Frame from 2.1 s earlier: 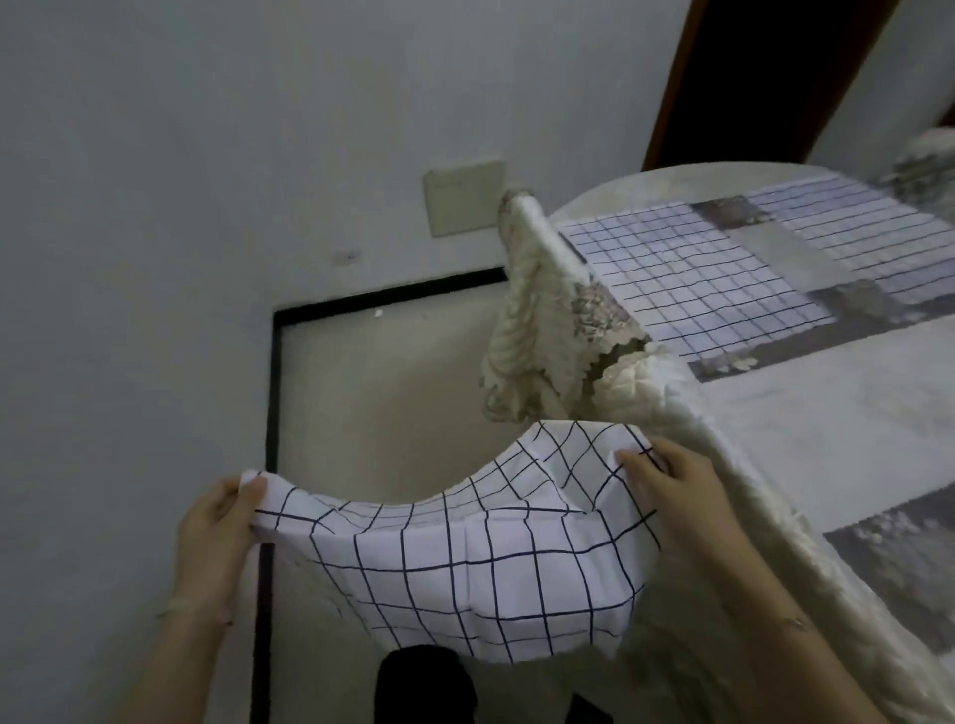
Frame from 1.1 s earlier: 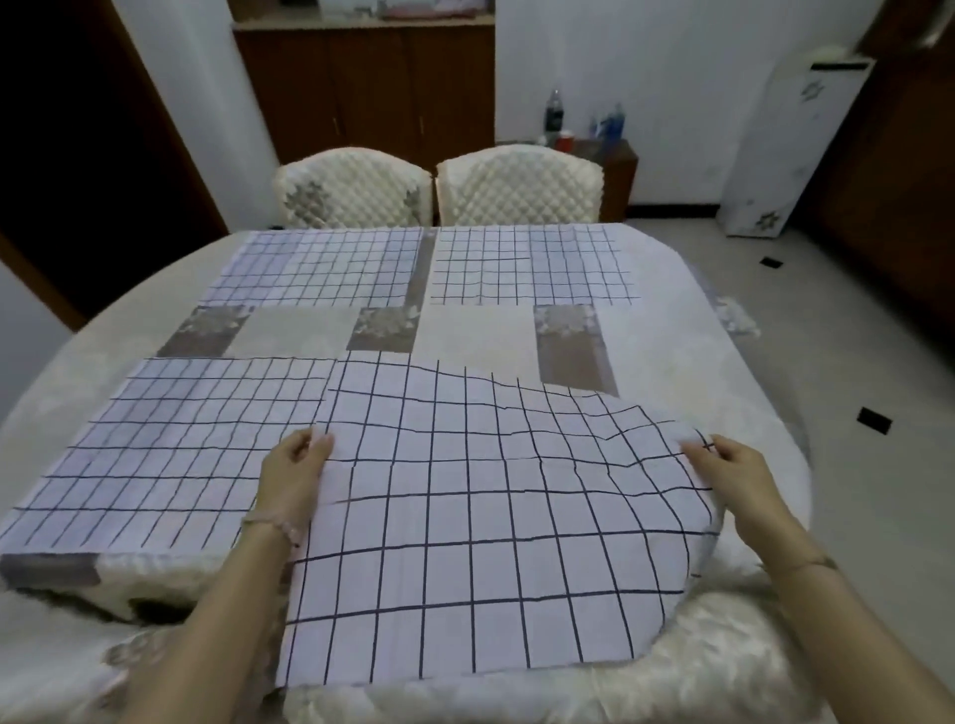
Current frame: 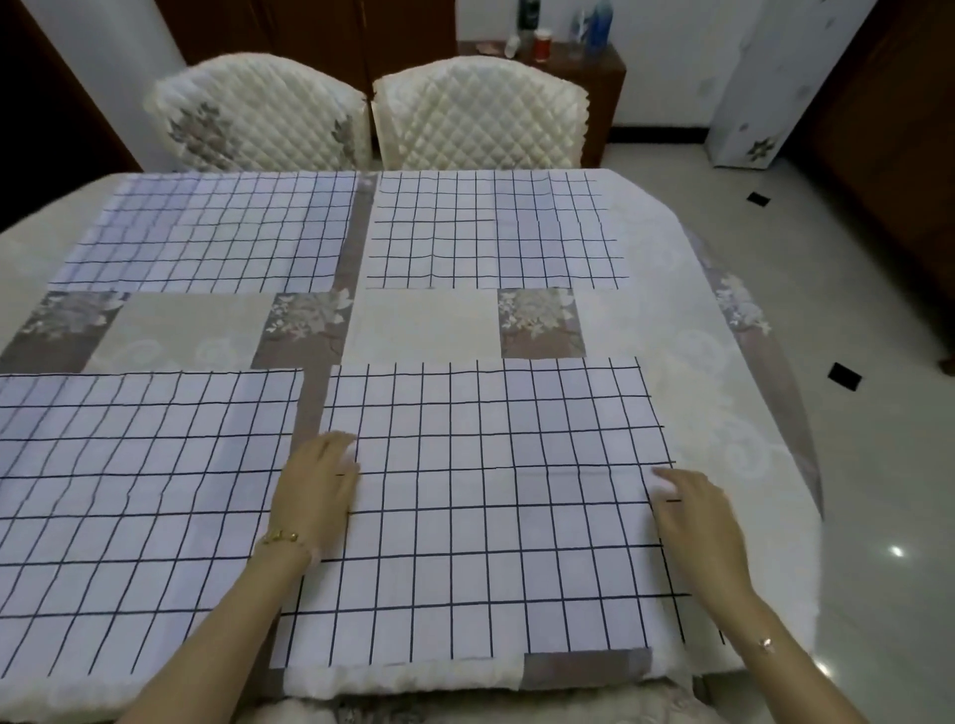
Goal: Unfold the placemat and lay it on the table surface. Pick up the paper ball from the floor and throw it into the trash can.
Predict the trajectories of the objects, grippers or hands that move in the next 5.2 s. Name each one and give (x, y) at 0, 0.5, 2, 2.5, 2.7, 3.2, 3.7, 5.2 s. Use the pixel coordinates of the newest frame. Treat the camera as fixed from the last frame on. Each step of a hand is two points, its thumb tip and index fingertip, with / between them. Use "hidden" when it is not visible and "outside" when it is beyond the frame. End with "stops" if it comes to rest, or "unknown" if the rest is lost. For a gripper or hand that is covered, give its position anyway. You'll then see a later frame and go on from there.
white grid-pattern placemat: (492, 500) (326, 550) stops
left hand: (354, 460)/(350, 443) (392, 491)/(374, 434) unknown
right hand: (661, 496)/(656, 467) (613, 581)/(602, 527) unknown

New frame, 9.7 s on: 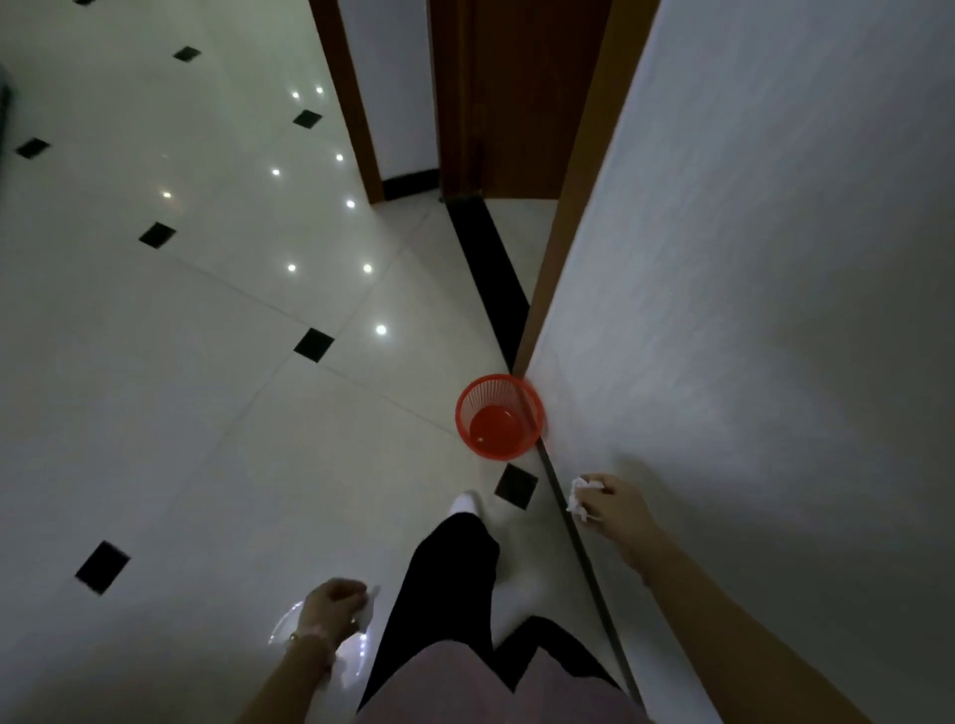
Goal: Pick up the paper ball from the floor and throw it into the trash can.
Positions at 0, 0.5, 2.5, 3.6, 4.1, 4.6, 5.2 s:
crumpled white paper ball: (364, 609) (477, 397) hidden hidden hidden hidden hidden
crumpled white paper ball: (582, 497) (529, 393) hidden hidden hidden hidden hidden
left hand: (372, 602)/(367, 601) (473, 389)/(473, 389) unknown
right hand: (574, 490)/(569, 501) (524, 398)/(522, 397) unknown

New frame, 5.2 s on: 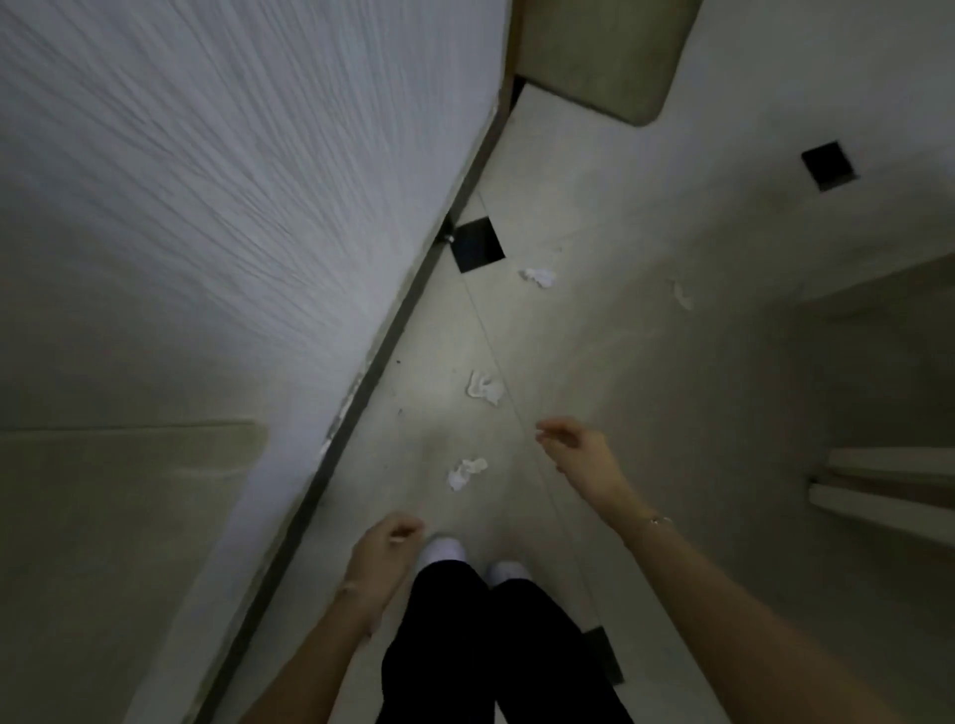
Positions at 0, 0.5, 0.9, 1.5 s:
crumpled white paper ball: (467, 473) (475, 472) (433, 450) (359, 715)
crumpled white paper ball: (485, 388) (478, 391) (514, 400) outside
left hand: (422, 537)/(431, 538) (471, 466)/(478, 455) (438, 444)/(443, 443) (395, 658)/(417, 677)
right hand: (544, 444)/(534, 431) (489, 409)/(482, 389) (510, 407)/(519, 411) outside

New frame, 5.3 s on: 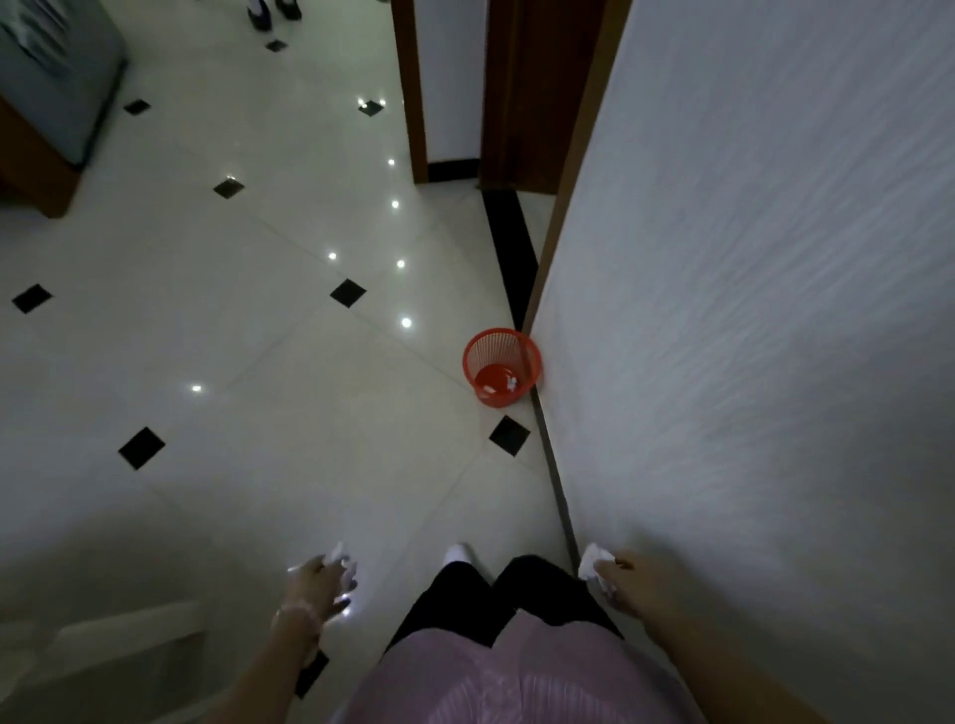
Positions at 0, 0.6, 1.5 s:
crumpled white paper ball: (339, 564) (406, 383) (491, 307)
crumpled white paper ball: (595, 564) (555, 363) (514, 318)
left hand: (351, 552)/(356, 554) (412, 386)/(412, 392) (476, 316)/(475, 324)
right hand: (597, 569)/(597, 584) (557, 364)/(550, 371) (531, 335)/(529, 345)

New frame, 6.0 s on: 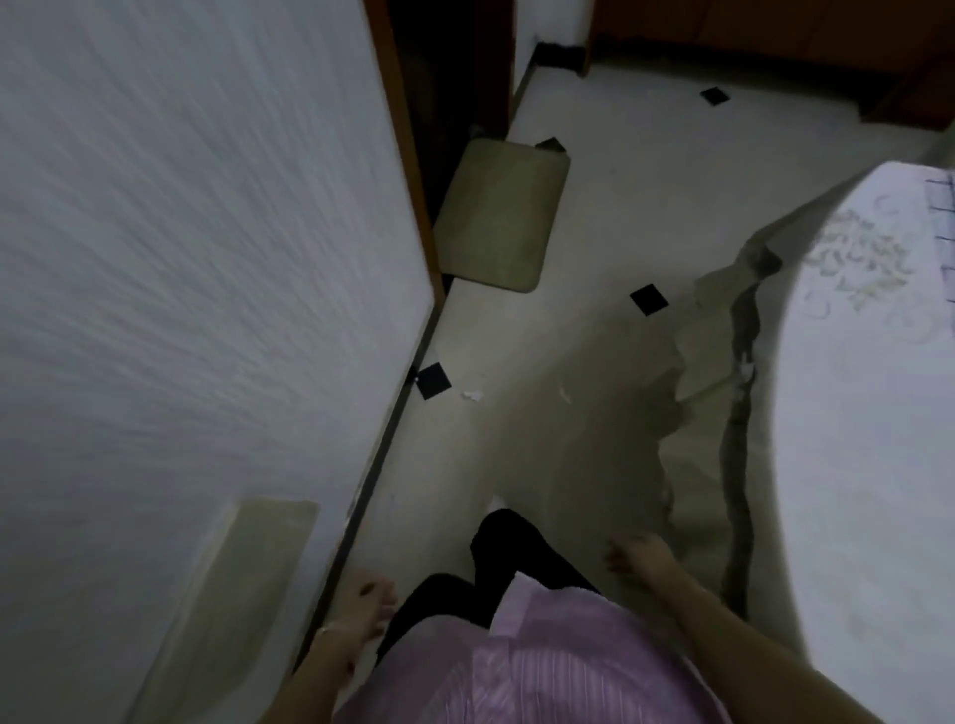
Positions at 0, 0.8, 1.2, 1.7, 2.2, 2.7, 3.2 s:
crumpled white paper ball: (472, 396) (472, 396) (472, 396) (475, 394) (490, 307) (503, 264) (545, 266)
crumpled white paper ball: (564, 394) (564, 394) (564, 394) (556, 391) (594, 328) (687, 302) (663, 390)
left hand: (387, 592)/(392, 601) (458, 352)/(464, 352) (477, 388)/(482, 381) (478, 393)/(478, 394) (498, 308)/(494, 312) (507, 265)/(503, 277) (558, 266)/(533, 274)
right hand: (614, 539)/(612, 550) (577, 371)/(575, 365) (561, 384)/(567, 385) (560, 392)/(560, 394) (590, 324)/(591, 337) (684, 297)/(674, 315) (655, 393)/(641, 385)

